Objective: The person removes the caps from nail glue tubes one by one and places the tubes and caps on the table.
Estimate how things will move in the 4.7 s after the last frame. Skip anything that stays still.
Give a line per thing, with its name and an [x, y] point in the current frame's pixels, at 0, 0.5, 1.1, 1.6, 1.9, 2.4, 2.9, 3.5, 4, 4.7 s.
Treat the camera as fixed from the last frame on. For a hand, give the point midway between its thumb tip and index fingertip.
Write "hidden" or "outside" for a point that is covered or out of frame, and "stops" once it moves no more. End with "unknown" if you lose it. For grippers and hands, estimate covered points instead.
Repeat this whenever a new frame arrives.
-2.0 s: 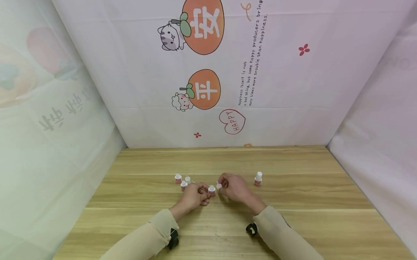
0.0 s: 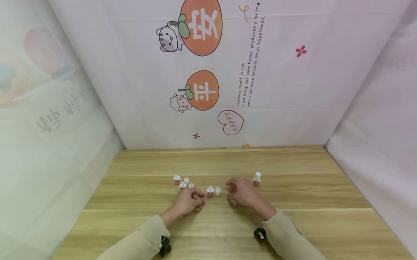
left hand: [208, 200] [211, 204] [220, 208] [231, 209] [235, 207] [240, 205] [243, 202] [249, 198] [253, 195] [256, 189]
right hand: [231, 191] [235, 191] [239, 191] [243, 191] [246, 191] [249, 192] [254, 193] [260, 193] [264, 191] [269, 187]

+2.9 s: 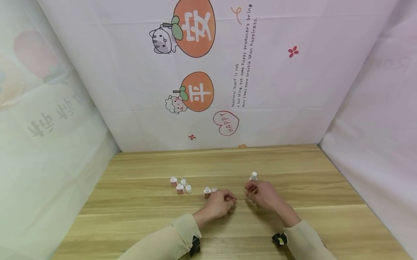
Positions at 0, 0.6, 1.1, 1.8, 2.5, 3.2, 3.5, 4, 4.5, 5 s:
left hand: [240, 202] [246, 198] [250, 194] [252, 189] [253, 184] [256, 184] stops
right hand: [250, 192] [256, 192] [261, 190] [265, 186] [265, 181] [262, 178] [260, 176] stops

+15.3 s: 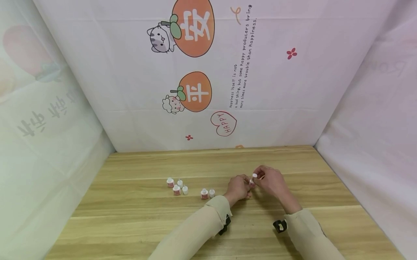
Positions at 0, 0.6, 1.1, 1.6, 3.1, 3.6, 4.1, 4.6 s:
white brush cap: [255, 176] [255, 176] [254, 176] [255, 175] [256, 175] [257, 173] [261, 168] [267, 170]
right hand: [259, 177] [258, 177] [258, 177] [258, 178] [258, 176] [260, 173] [264, 169] [268, 171]

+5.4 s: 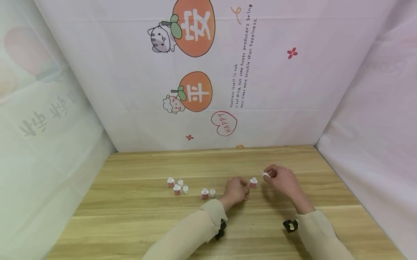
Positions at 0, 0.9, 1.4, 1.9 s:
white brush cap: [266, 174] [263, 178] [262, 182] [262, 184]
left hand: [253, 187] [251, 195] [254, 200] [251, 203]
right hand: [269, 174] [266, 180] [266, 184] [265, 186]

